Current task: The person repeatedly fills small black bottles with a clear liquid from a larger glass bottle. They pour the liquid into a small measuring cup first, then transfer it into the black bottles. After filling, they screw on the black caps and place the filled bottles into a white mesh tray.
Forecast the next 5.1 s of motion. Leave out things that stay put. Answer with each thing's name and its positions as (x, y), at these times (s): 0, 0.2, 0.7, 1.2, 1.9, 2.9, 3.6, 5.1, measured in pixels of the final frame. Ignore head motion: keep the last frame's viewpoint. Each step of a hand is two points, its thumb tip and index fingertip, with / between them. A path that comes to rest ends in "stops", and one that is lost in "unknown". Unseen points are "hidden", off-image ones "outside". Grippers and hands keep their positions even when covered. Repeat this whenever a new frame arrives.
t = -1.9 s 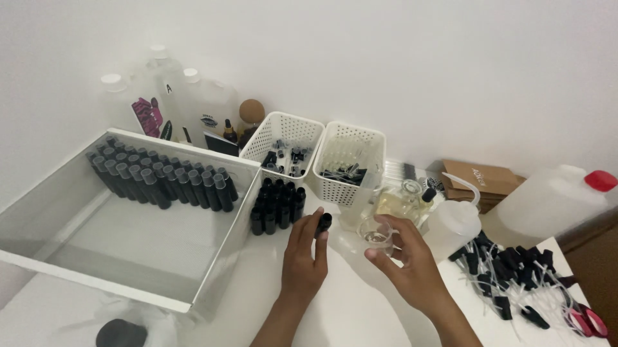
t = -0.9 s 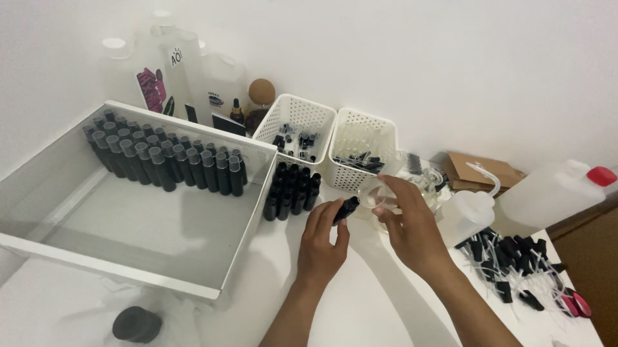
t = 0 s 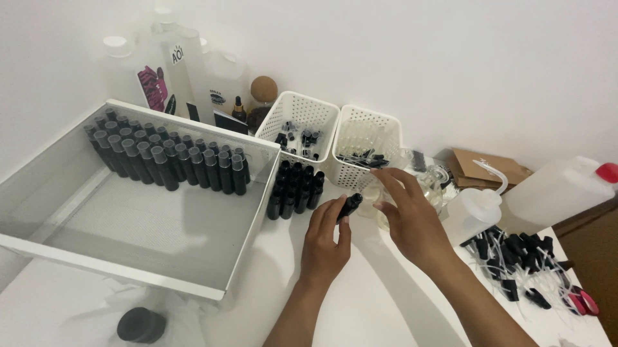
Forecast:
small clear measuring cup: (376, 197) (375, 197) (374, 195) (373, 194) (372, 191) (368, 188) (366, 185) (451, 301)
right hand: (378, 203)/(373, 171) (377, 202)/(372, 170) (377, 200)/(370, 168) (376, 199)/(366, 169) (375, 198)/(365, 168) (374, 196)/(360, 169) (375, 200)/(356, 173) (445, 336)/(461, 281)

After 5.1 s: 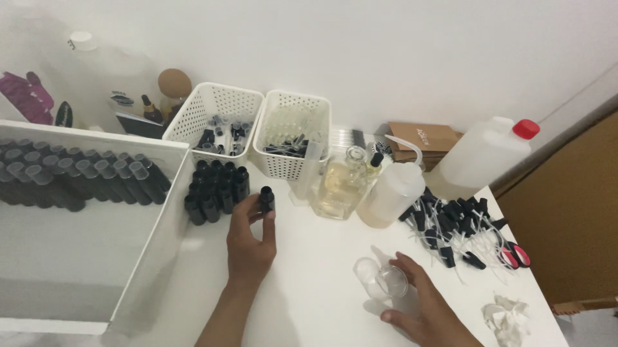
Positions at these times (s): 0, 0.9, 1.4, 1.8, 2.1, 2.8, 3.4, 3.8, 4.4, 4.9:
small black bottle: (266, 200) (264, 201) (258, 203) (259, 205) (250, 211) (244, 218) (246, 212) (244, 206) (245, 209) (255, 207)
black spray pump with tube: hidden (482, 232) (350, 200) (304, 190) (279, 187) (267, 201) (263, 197) (256, 191) (252, 194) (261, 192)
left hand: (270, 215)/(256, 195) (268, 214)/(256, 195) (260, 214)/(251, 195) (257, 216)/(251, 196) (249, 224)/(244, 202) (256, 218)/(242, 202) (251, 214)/(253, 199) (242, 208)/(246, 193) (243, 212)/(249, 197) (255, 216)/(260, 195)
right hand: (385, 316)/(399, 257) (475, 235)/(488, 221) (346, 200)/(346, 187) (309, 198)/(298, 179) (277, 193)/(270, 183) (253, 202)/(275, 216) (255, 202)/(255, 199) (254, 198)/(251, 184) (255, 206)/(247, 195) (252, 205)/(257, 201)

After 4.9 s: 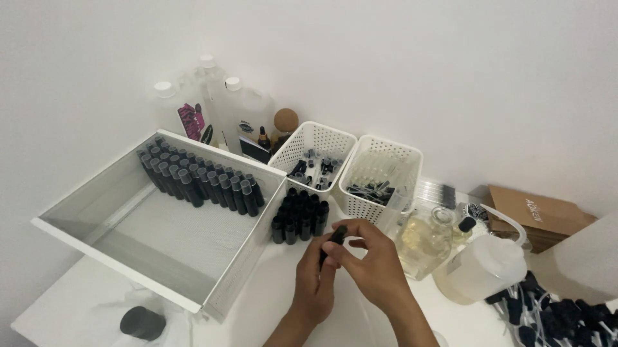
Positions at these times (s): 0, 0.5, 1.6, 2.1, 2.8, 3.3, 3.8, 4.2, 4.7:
small black bottle: (331, 246) (341, 244) (356, 237) (362, 231) (372, 234) (368, 236) (355, 246) (352, 252) (365, 268)
black spray pump with tube: (340, 233) (343, 231) (365, 224) (375, 207) (383, 206) (377, 206) (352, 212) (346, 223) hidden
small clear cap: hidden hidden hidden hidden hidden hidden (349, 187) (343, 210) (365, 237)
left hand: (329, 254)/(338, 235) (345, 254)/(350, 241) (364, 253)/(362, 226) (314, 202)/(311, 205) (318, 162)/(318, 162) (317, 151)/(319, 148) (346, 188)/(343, 178) (340, 214)/(333, 203) (368, 262)/(371, 227)
right hand: (329, 243)/(334, 240) (337, 242)/(340, 236) (364, 235)/(346, 228) (369, 218)/(359, 212) (383, 215)/(370, 210) (378, 218)/(363, 212) (357, 221)/(340, 223) (351, 226)/(339, 244) (367, 236)/(362, 267)

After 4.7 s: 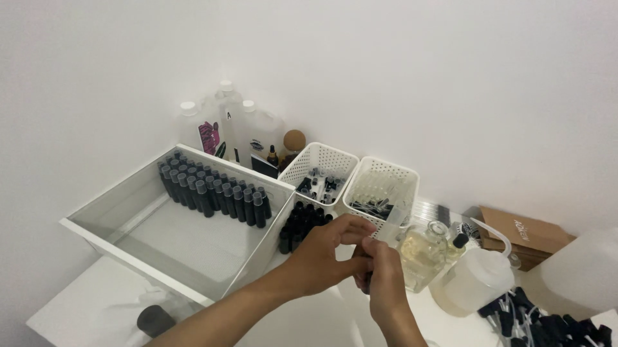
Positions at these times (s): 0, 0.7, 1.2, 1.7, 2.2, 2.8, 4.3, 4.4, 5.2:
small black bottle: (367, 270) (207, 188) hidden hidden hidden hidden hidden hidden hidden
clear graduated cylinder: (388, 227) (388, 227) (388, 227) (388, 227) (388, 227) (370, 243) stops
left hand: (370, 263)/(373, 233) (217, 192)/(219, 183) (206, 194)/(211, 185) (261, 207)/(261, 193) (366, 273)/(364, 255) (358, 275)/(350, 266) stops
right hand: (368, 242)/(364, 270) (423, 224)/(376, 219) (422, 223)/(374, 222) (447, 224)/(429, 216) (428, 253)/(457, 216) (404, 264)/(440, 237) (409, 266)/(425, 219) (408, 270)/(419, 222) (409, 273)/(407, 221)

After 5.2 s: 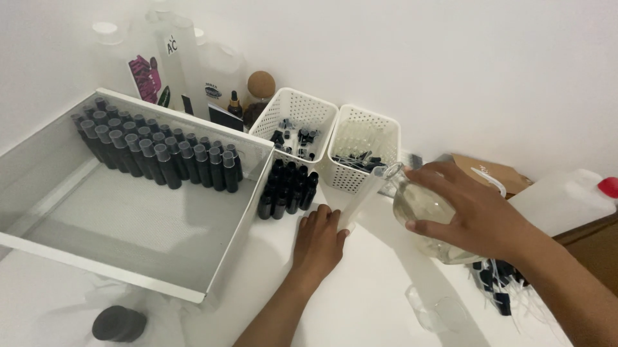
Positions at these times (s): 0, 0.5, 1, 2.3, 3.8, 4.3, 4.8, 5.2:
large clear glass bottle: (431, 216) (437, 216) (439, 215) (441, 216) (446, 213) (411, 217) (405, 209) (407, 206)
right hand: (414, 227)/(407, 174) (418, 227)/(408, 173) (418, 226)/(406, 171) (422, 226)/(405, 169) (427, 226)/(410, 170) (397, 231)/(411, 185) (393, 216)/(423, 185) (404, 210)/(448, 169)

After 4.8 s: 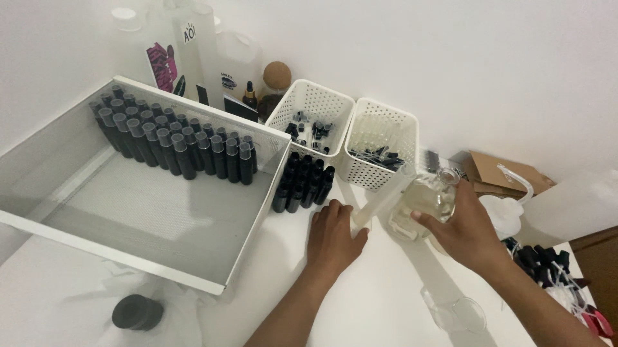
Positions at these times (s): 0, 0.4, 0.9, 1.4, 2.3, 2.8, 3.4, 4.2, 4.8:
small clear measuring cup: (457, 313) (457, 313) (457, 313) (457, 313) (457, 313) (457, 313) (457, 313) (447, 272) (350, 204)
large clear glass bottle: (422, 206) (425, 203) (438, 199) stops
plastic squeeze bottle with curved spout: (498, 218) (498, 218) (498, 218) (506, 234) (486, 242) (488, 243) (491, 226) stops
left hand: (365, 230)/(350, 217) (363, 231)/(349, 214) (365, 231)/(351, 213) (362, 231)/(351, 212) (362, 231)/(351, 214) (362, 232)/(351, 215) (363, 231)/(353, 210) (382, 246)/(376, 210) (363, 222)/(344, 192)
right hand: (412, 213)/(444, 182) (424, 207)/(471, 167) (516, 223)/(570, 217) (478, 244)/(513, 217) (465, 248)/(494, 211) (468, 249)/(499, 213) (478, 236)/(504, 213) (437, 285)/(446, 257) (399, 188)/(415, 166)

